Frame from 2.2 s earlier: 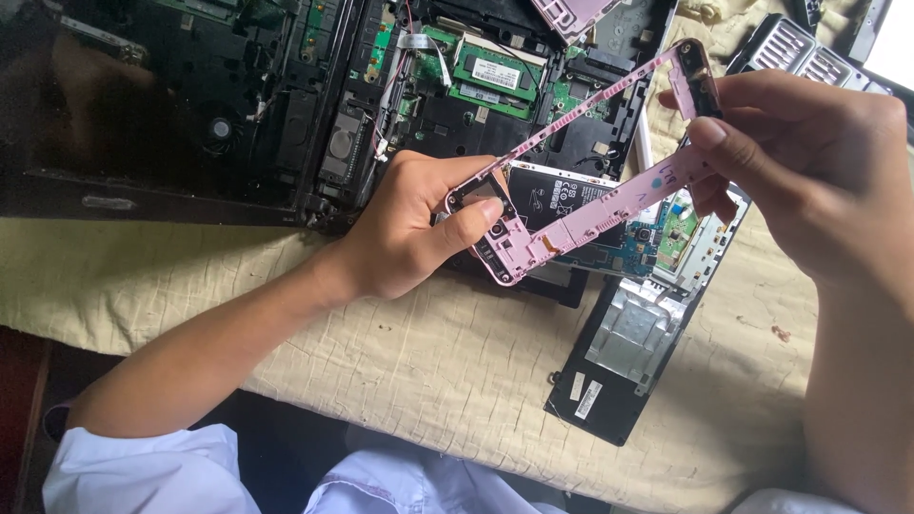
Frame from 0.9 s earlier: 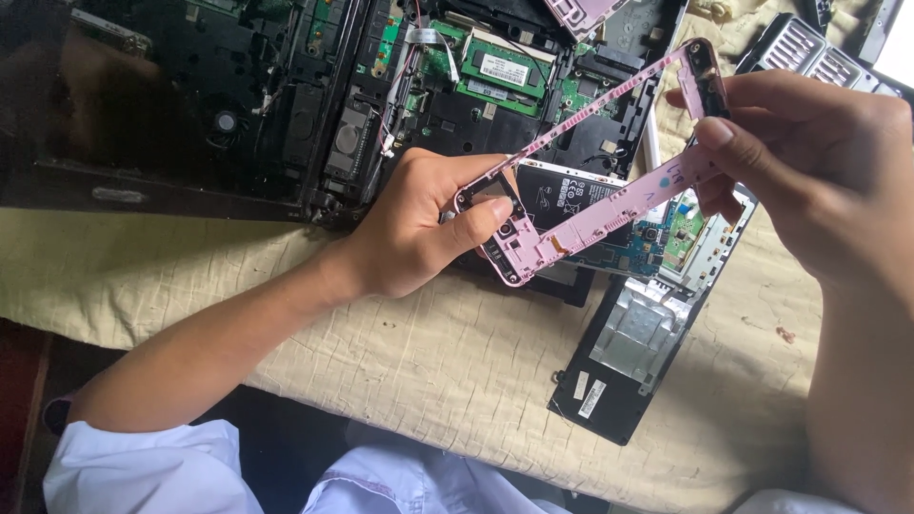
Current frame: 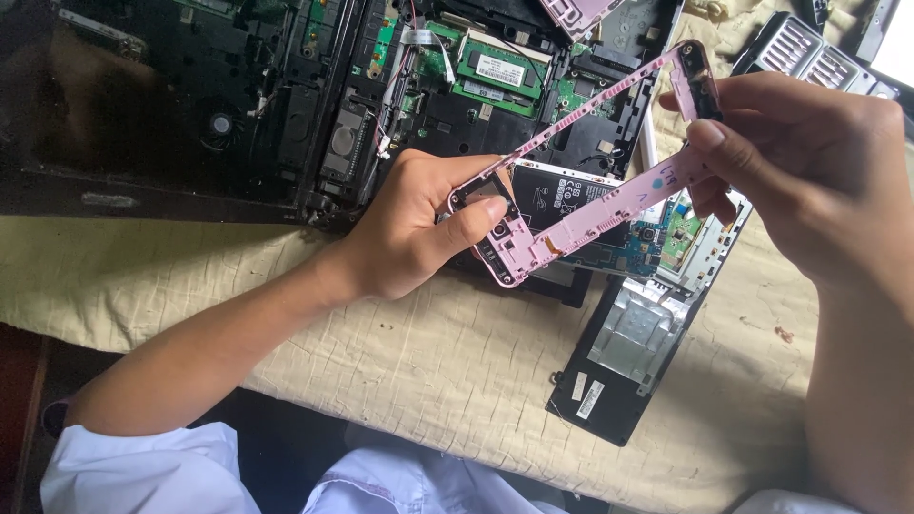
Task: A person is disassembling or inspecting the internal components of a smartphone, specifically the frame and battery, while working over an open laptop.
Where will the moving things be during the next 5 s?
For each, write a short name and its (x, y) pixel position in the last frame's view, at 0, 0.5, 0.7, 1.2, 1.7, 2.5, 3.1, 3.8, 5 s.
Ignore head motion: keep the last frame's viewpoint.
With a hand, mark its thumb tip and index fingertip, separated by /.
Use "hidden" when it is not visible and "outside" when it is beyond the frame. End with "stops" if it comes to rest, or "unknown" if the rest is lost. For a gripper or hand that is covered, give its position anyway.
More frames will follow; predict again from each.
pink phone frame half with camera lens: (504, 236) (504, 235) (503, 234) (504, 231) (506, 200) (500, 210) (466, 205) (513, 208) (510, 218)
pink phone frame half with blue dot: (674, 154) (674, 154) (676, 155) (696, 152) (689, 152) (645, 239) (607, 255) (619, 248) (610, 247)
left hand: (501, 202)/(481, 236) (501, 201)/(485, 235) (500, 200)/(497, 232) (498, 196)/(472, 231) (505, 193)/(511, 192) (514, 207)/(510, 150) (468, 279)/(481, 152) (541, 279)/(548, 143) (524, 261)/(551, 166)
right hand: (696, 136)/(698, 109) (697, 137)/(697, 106) (698, 139)/(691, 114) (719, 128)/(699, 95) (714, 134)/(721, 43) (648, 262)/(662, 178) (613, 317)/(640, 188) (629, 294)/(627, 179) (628, 285)/(622, 176)

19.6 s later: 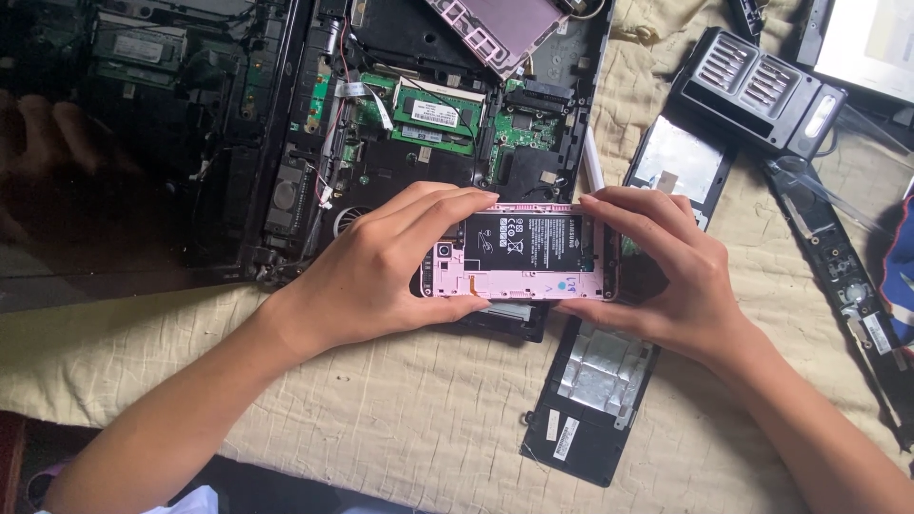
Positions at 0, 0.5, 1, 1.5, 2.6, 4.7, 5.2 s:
pink phone frame half with blue dot: (570, 273) (569, 273) (567, 271) (568, 269) (573, 269) (823, 296) (823, 296)
left hand: (482, 308)/(490, 199) (482, 311)/(492, 208) (483, 311)/(492, 210) (483, 311)/(491, 212) (481, 305)/(489, 184) outside (456, 310)/(473, 283)
right hand: (565, 311)/(587, 203) (566, 312)/(587, 203) (566, 316)/(589, 200) (566, 316)/(588, 198) (565, 322)/(596, 195) (781, 267)/(802, 144) (592, 177)/(644, 187)

